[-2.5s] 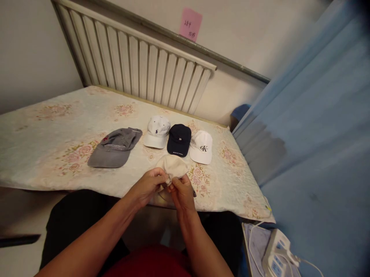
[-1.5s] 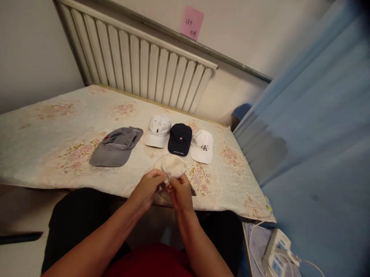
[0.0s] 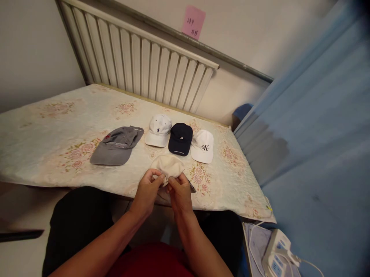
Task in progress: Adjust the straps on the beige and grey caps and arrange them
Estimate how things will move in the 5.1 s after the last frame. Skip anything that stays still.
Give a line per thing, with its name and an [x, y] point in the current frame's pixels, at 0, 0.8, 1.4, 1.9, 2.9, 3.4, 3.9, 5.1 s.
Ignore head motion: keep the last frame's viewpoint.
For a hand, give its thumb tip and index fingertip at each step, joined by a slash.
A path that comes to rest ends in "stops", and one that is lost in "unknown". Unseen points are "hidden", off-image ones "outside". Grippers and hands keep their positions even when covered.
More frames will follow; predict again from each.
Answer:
beige cap: [171, 171] [169, 171] [169, 173] [168, 173] [174, 180] [181, 168] [179, 169] [185, 160]
left hand: [165, 175]/[162, 177] [166, 177]/[164, 178] [166, 178]/[164, 182] [166, 178]/[163, 182] [173, 169]/[171, 169] [171, 164]/[171, 165] [160, 176]/[162, 160] [167, 152]/[180, 150]
right hand: [169, 178]/[172, 173] [171, 178]/[171, 170] [169, 179]/[171, 171] [169, 176]/[171, 175] [185, 160]/[183, 160] [194, 161]/[194, 162] [200, 164]/[201, 161] [204, 167]/[200, 158]

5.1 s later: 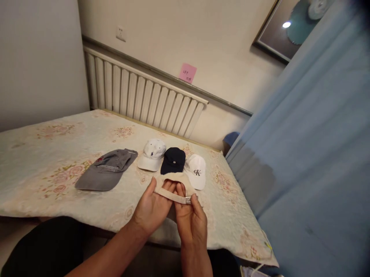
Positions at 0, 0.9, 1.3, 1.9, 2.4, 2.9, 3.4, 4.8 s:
beige cap: [175, 185] [174, 186] [174, 188] [175, 196] [172, 204] [172, 202] [172, 201] [168, 202]
left hand: [159, 177]/[171, 175] [154, 184]/[165, 180] [156, 185]/[166, 181] [157, 193]/[164, 186] [152, 201]/[160, 190] [152, 201]/[161, 193] [153, 200]/[161, 191] [152, 202]/[159, 198]
right hand: [193, 193]/[190, 184] [186, 197]/[187, 185] [186, 200]/[187, 189] [187, 212]/[188, 199] [184, 222]/[185, 207] [184, 220]/[186, 204] [184, 219]/[184, 203] [181, 220]/[181, 208]

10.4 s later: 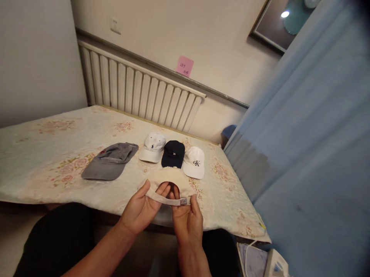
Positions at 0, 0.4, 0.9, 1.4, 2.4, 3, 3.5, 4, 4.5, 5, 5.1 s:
beige cap: [169, 183] [172, 185] [171, 186] [171, 185] [174, 186] [174, 184] [175, 182] [176, 180] [179, 182] [175, 185] [174, 184]
left hand: [151, 181]/[159, 176] [157, 184]/[165, 179] [155, 185]/[162, 178] [149, 182]/[158, 174] [153, 181]/[163, 175] [158, 178]/[165, 171] [160, 176]/[165, 168] [164, 176]/[170, 170] [167, 175]/[173, 168] [173, 179]/[178, 171] [170, 179]/[176, 171]
right hand: [195, 192]/[188, 182] [193, 192]/[185, 183] [194, 193]/[186, 185] [194, 193]/[185, 187] [200, 189]/[194, 182] [195, 187]/[188, 180] [199, 186]/[195, 179] [201, 183]/[194, 175] [194, 184]/[189, 176] [188, 184]/[187, 175] [189, 184]/[188, 176]

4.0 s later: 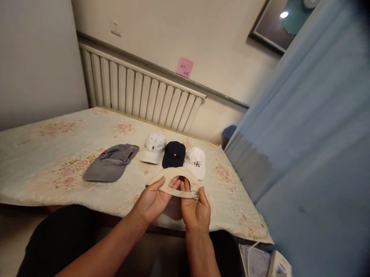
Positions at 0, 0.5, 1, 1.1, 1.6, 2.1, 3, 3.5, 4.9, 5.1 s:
beige cap: [177, 182] [180, 184] [176, 186] [175, 186] [174, 185] [174, 185] [170, 185] stops
left hand: [165, 177]/[170, 171] [169, 177]/[174, 169] [174, 181]/[179, 173] [171, 181]/[177, 172] [158, 178]/[167, 171] [156, 182]/[163, 174] [155, 177]/[163, 170] [143, 173]/[150, 165] [154, 181]/[161, 174] [153, 182]/[159, 174]
right hand: [202, 184]/[196, 177] [196, 185]/[190, 178] [189, 185]/[188, 176] [190, 186]/[189, 177] [194, 187]/[191, 180] [194, 189]/[193, 180] [199, 189]/[193, 181] [197, 190]/[195, 186] [188, 193]/[187, 184] [188, 194]/[186, 185]

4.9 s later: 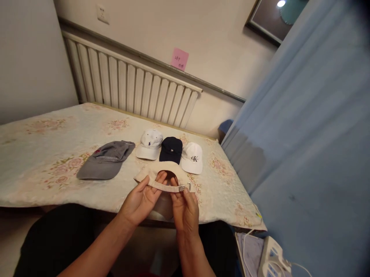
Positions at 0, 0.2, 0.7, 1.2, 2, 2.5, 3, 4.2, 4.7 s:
right hand: [185, 188]/[183, 179] [185, 188]/[183, 179] [185, 188]/[184, 181] [184, 189]/[183, 182] [182, 188]/[180, 182] [182, 189]/[179, 182] [181, 192]/[179, 184] [179, 193]/[176, 186] [178, 193]/[175, 186]

